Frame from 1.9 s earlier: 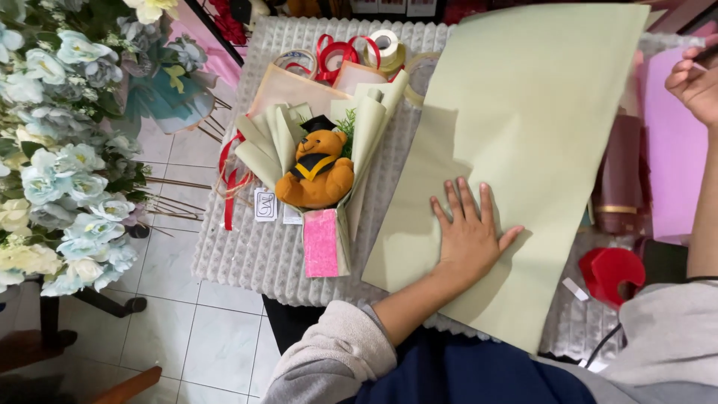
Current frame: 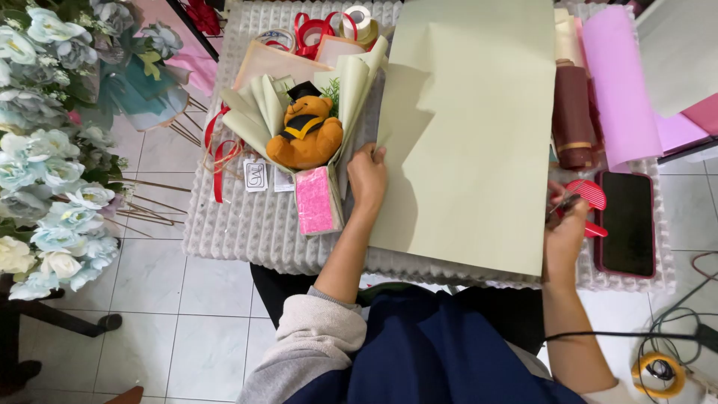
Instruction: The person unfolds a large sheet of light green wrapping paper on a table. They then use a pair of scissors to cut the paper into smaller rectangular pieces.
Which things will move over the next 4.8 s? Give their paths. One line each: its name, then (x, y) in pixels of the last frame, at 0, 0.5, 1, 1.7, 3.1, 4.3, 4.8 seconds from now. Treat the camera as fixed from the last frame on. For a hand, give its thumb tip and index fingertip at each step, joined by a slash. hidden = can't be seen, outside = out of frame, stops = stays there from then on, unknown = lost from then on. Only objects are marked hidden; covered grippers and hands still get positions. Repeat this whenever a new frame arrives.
light green wrapping paper sheet: (469, 129) (471, 136) (474, 160) (473, 163) (536, 90) (485, 207) (484, 211)
black-handled scissors: (560, 208) (630, 221) (705, 236) (564, 268) hidden (594, 219) (592, 221)
left hand: (380, 150)/(380, 155) (381, 163)/(383, 167) (394, 202)/(384, 188) (379, 237)/(399, 220) (410, 179)/(381, 128) (460, 141)/(451, 130) (445, 141)/(449, 143)

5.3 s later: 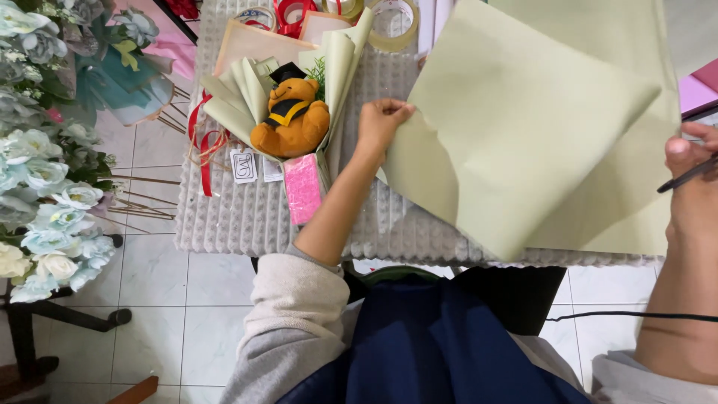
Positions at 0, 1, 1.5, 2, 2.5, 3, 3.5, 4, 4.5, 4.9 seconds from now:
light green wrapping paper sheet: (525, 129) (506, 127) (505, 127) (506, 130) (505, 130) (506, 130) (477, 110) (468, 106) (453, 103) (453, 104)
black-handled scissors: (693, 173) (635, 141) (631, 143) (631, 145) (630, 146) (630, 147) (642, 174) (559, 225) (546, 225) (525, 219)
left hand: (416, 110)/(412, 112) (416, 142)/(416, 145) (415, 144)/(417, 146) (415, 144)/(416, 146) (415, 144)/(416, 146) (415, 144)/(416, 146) (392, 125)/(393, 127) (383, 124)/(384, 124) (367, 115)/(366, 118) (371, 119)/(369, 116)
right hand: (667, 141)/(696, 144) (589, 158)/(631, 149) (588, 159)/(630, 151) (586, 161)/(631, 153) (585, 161)/(631, 154) (586, 163)/(631, 156) (608, 179)/(607, 177) (592, 236)/(526, 262) (577, 227)/(511, 248) (559, 222)/(496, 240)

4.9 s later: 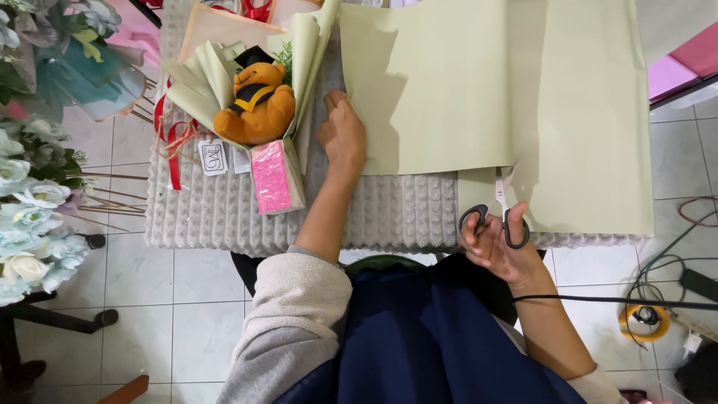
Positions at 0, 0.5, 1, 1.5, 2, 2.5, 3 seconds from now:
black-handled scissors: (499, 201) (511, 205) (511, 210) (514, 211) (497, 235) (543, 56) (552, 62)
left hand: (345, 105)/(343, 102) (340, 104)/(342, 105) (400, 110)/(369, 97) stops
right hand: (531, 202)/(472, 223) (539, 209)/(485, 230) (537, 208)/(488, 234) (540, 210)/(495, 238) (523, 247)/(477, 277) (503, 67)/(530, 66) (513, 93)/(545, 76)

